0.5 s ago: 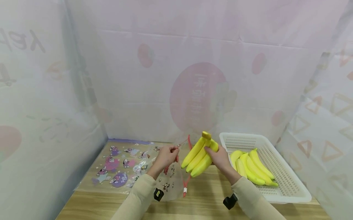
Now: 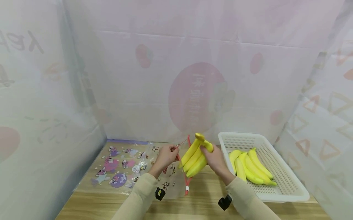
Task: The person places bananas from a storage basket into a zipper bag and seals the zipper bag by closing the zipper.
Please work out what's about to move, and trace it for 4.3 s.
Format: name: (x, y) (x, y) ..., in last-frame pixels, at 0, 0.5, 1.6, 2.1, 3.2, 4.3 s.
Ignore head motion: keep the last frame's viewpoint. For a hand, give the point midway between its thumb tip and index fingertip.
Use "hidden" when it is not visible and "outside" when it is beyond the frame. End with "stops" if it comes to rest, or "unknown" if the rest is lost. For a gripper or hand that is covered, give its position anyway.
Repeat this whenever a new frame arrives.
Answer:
clear cartoon-print bag with red zipper: (170, 171) (171, 170) (172, 166) (173, 165) stops
bunch of three yellow bananas: (195, 157) (191, 164) (185, 171) (180, 172) (176, 172) (172, 173)
left hand: (175, 149) (175, 149) (175, 145) (175, 144) (178, 141) (178, 143)
right hand: (197, 146) (194, 152) (190, 158) (186, 162) (183, 166) (196, 156)

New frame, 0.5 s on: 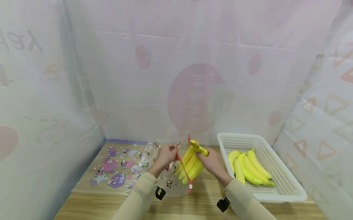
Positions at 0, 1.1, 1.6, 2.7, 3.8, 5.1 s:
bunch of three yellow bananas: (190, 164) (184, 171) (179, 172) (175, 172) (172, 173) (172, 175)
left hand: (174, 149) (174, 145) (175, 144) (177, 141) (177, 143) (178, 147)
right hand: (193, 152) (189, 158) (185, 162) (182, 166) (195, 156) (233, 152)

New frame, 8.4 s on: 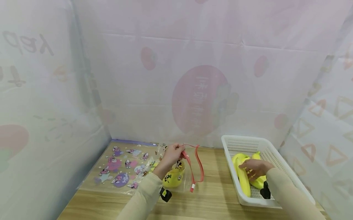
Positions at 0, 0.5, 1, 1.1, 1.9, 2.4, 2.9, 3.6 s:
single yellow banana: (243, 177) (242, 174) (240, 169) (240, 167) (241, 163) (239, 159) (231, 157) (218, 157)
right hand: (235, 168) (234, 163) (232, 157) (232, 156) (233, 151) (231, 147) (225, 145) (215, 145)

